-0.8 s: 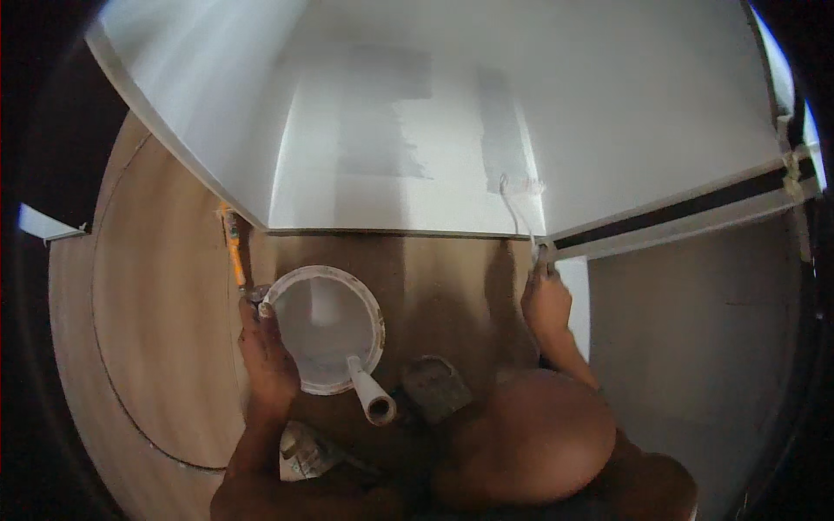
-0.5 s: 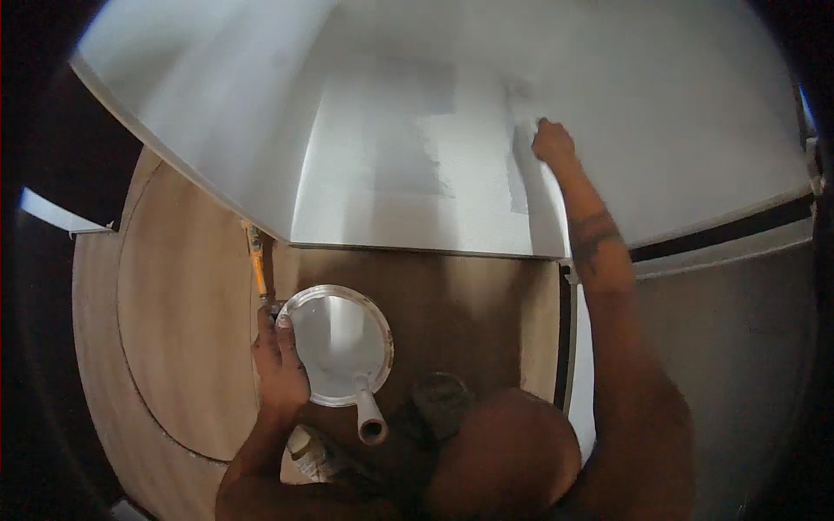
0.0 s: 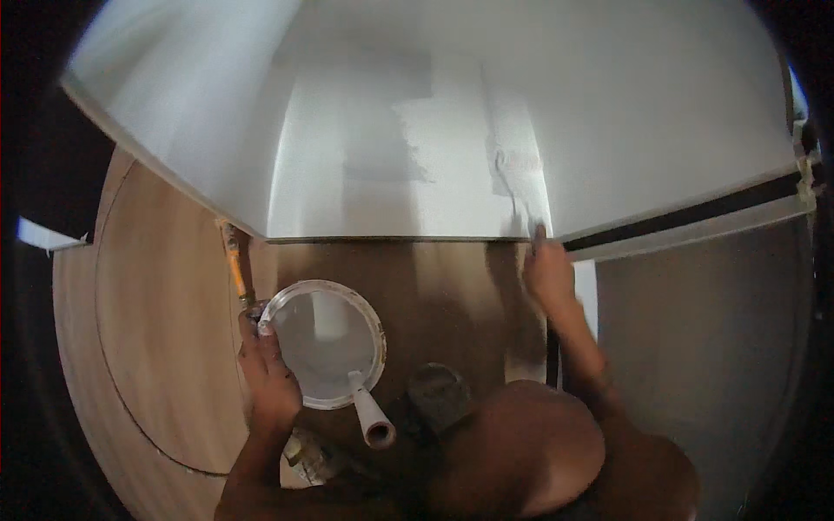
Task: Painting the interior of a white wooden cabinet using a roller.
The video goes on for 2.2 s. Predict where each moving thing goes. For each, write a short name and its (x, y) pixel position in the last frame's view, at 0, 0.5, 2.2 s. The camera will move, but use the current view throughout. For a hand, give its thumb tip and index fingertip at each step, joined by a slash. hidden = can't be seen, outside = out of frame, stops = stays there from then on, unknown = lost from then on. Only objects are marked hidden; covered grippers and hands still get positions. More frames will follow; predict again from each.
small white paint roller: (513, 191) (496, 92) (504, 206)
right hand: (532, 251)/(543, 225) (510, 124)/(514, 115) (518, 272)/(532, 244)

